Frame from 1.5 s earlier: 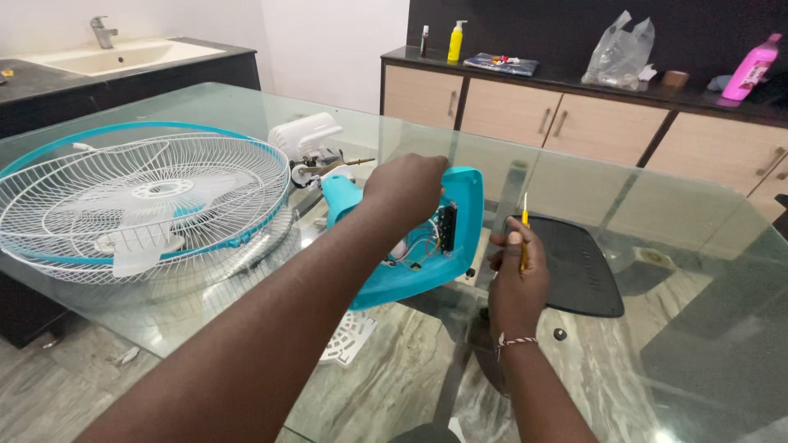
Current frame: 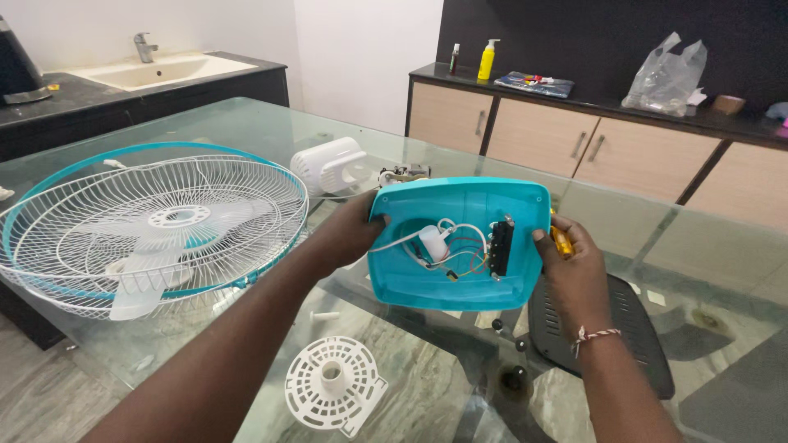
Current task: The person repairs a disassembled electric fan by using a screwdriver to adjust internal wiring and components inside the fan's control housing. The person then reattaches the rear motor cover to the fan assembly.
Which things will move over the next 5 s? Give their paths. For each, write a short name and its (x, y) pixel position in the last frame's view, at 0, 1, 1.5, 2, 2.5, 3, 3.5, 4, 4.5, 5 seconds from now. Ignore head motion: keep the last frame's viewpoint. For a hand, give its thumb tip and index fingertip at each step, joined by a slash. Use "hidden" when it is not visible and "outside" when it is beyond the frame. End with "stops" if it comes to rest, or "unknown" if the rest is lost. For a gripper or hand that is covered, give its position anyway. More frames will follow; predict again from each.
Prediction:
teal fan base with stem and motor: (456, 241) (406, 229) (376, 206) (370, 178) (369, 176) (373, 179) (381, 181) (399, 185) (416, 187) (393, 189)
yellow screwdriver: (560, 239) (477, 246) (415, 227) (385, 218) (388, 217) (428, 223) hidden hidden hidden (457, 195)
black switch block with white buttons: (500, 247) (419, 249) (369, 225) (352, 197) (353, 200) (363, 202) (370, 208) (376, 209) hidden hidden
left hand: (388, 221)/(394, 205) (344, 178)/(349, 187) (339, 180)/(331, 171) (365, 210)/(358, 194) (374, 223)/(367, 219) (384, 224)/(369, 218) (381, 227)/(364, 225) (383, 230)/(368, 197) (376, 226)/(373, 205) (373, 222)/(362, 224)
right hand: (535, 237)/(542, 224) (433, 259)/(457, 235) (368, 236)/(393, 220) (372, 246)/(380, 200) (367, 234)/(377, 203) (410, 216)/(420, 209) (411, 160)/(397, 172) (440, 167)/(438, 177) (465, 177)/(461, 190) (443, 192)/(455, 177)

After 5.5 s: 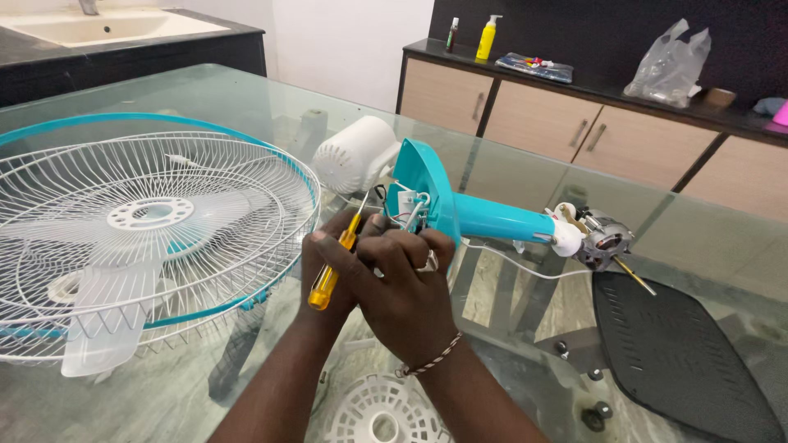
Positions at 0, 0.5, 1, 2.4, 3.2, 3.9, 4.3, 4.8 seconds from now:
teal fan base with stem and motor: (456, 213) (435, 211) (449, 225) (440, 230) stops
yellow screwdriver: (337, 258) (332, 250) (336, 226) (345, 220) (347, 214) (335, 205) (393, 199) (369, 191)
left hand: (382, 222)/(379, 221) (372, 215)/(369, 199) (375, 211)/(391, 202) (382, 216)/(386, 208) (386, 214)/(387, 206) (361, 194)/(376, 205) (420, 225)/(410, 217) (385, 216)/(381, 213)
right hand: (351, 268)/(319, 235) (360, 278)/(348, 234) (504, 206)/(502, 190) (428, 148)/(414, 144) stops

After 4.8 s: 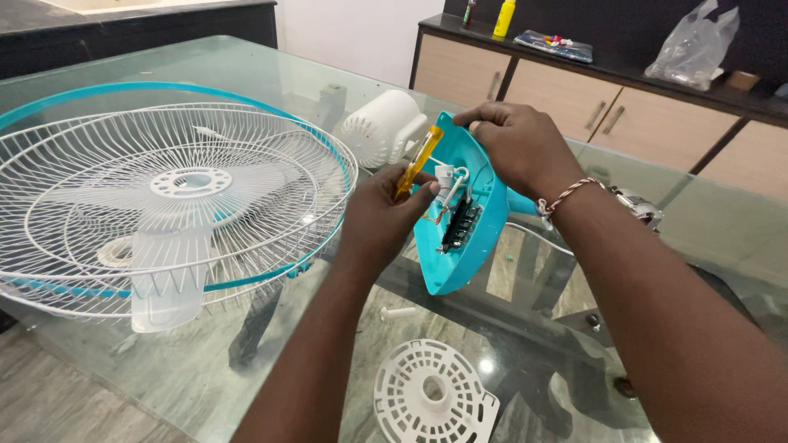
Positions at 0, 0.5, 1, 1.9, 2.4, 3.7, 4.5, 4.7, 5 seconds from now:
yellow screwdriver: (416, 165) (392, 245) (384, 237) (385, 226) (389, 231) (369, 217) (419, 222) (426, 221) (393, 224)
left hand: (433, 191)/(426, 188) (384, 263)/(377, 252) (390, 252)/(374, 243) (403, 238)/(396, 224) (409, 239)/(402, 225) (395, 229)/(390, 228) (432, 253)/(416, 249) (435, 256)/(420, 254) (396, 255)/(376, 248)

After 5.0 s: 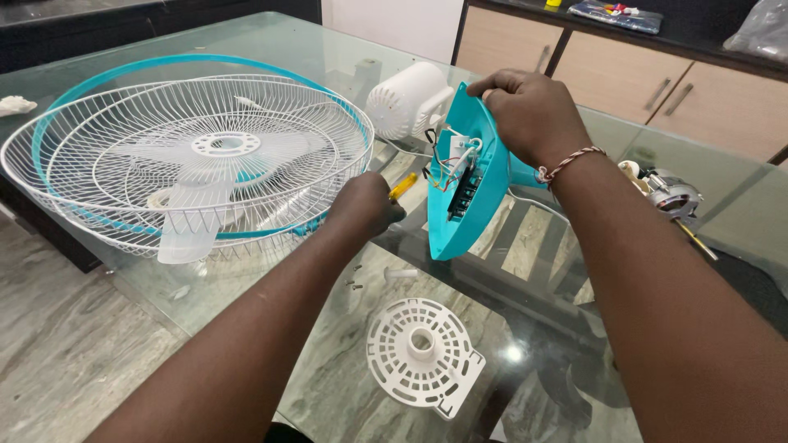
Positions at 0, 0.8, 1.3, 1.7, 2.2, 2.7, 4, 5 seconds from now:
teal fan base with stem and motor: (489, 172) (497, 170) (495, 168) (497, 169) (493, 164) (502, 152) (473, 144) (493, 146)
yellow screwdriver: (401, 188) (427, 155) (435, 155) (388, 133) (386, 138) (409, 132) (409, 137) (422, 158)
black switch block with white buttons: (464, 193) (467, 189) (455, 176) (420, 157) (415, 159) (435, 145) (452, 173) (470, 174)
left hand: (402, 217)/(385, 211) (461, 177)/(449, 157) (458, 172)/(455, 162) (403, 141)/(404, 146) (403, 146)/(406, 149) (428, 145)/(429, 139) (427, 155)/(427, 149) (455, 163)/(443, 153)
right hand: (489, 98)/(476, 95) (526, 129)/(508, 115) (510, 179)/(507, 166) (512, 176)/(509, 163) (514, 185)/(526, 150) (491, 185)/(488, 142) (450, 204)/(449, 181) (470, 167)/(470, 151)

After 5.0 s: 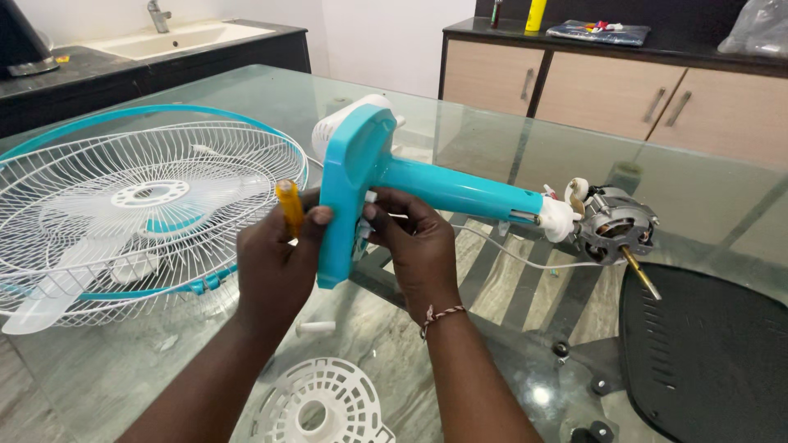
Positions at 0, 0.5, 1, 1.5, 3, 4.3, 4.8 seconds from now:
teal fan base with stem and motor: (388, 185) (388, 177) (389, 179) (387, 182) (382, 213) (386, 222) (429, 239)
yellow screwdriver: (291, 209) (299, 191) (320, 181) (323, 175) (259, 230) (274, 266) (270, 269)
black switch block with white buttons: (366, 219) (366, 205) (378, 205) (383, 203) (352, 247) (391, 242) (439, 262)
left hand: (329, 212)/(325, 199) (329, 195)/(332, 202) (340, 193)/(352, 193) (345, 188)/(355, 197) (265, 247)/(258, 220) (273, 283)/(268, 271) (265, 280)/(260, 272)
right hand: (369, 211)/(372, 192) (364, 223)/(375, 184) (376, 202)/(380, 180) (378, 219)/(385, 180) (390, 246)/(386, 226) (427, 228)/(419, 205) (492, 259)/(466, 236)

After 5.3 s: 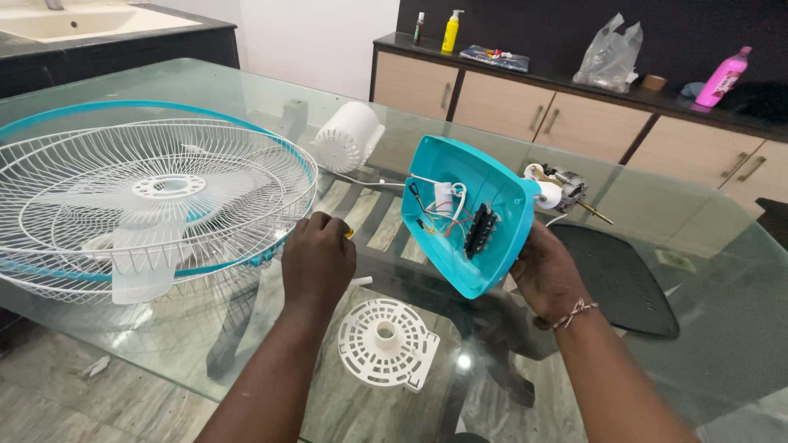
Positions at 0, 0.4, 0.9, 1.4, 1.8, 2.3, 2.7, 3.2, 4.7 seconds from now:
yellow screwdriver: (350, 233) (342, 235) (345, 236) (346, 234) (333, 246) (345, 236) (344, 237) (340, 244) (348, 240)
left hand: (345, 239)/(342, 234) (339, 242)/(336, 237) (335, 249)/(340, 241) (348, 248)/(344, 247) (352, 233)/(352, 226) (338, 253)/(344, 246) (344, 239)/(345, 232) (354, 238)/(355, 229) (371, 235)/(367, 226)
right hand: (527, 221)/(508, 217) (516, 153)/(510, 140) (474, 156)/(475, 152) (476, 155)/(475, 151) (477, 153)/(478, 154) (483, 151)/(481, 152) (528, 149)/(494, 155) (515, 248)/(512, 226) (518, 240)/(497, 222)

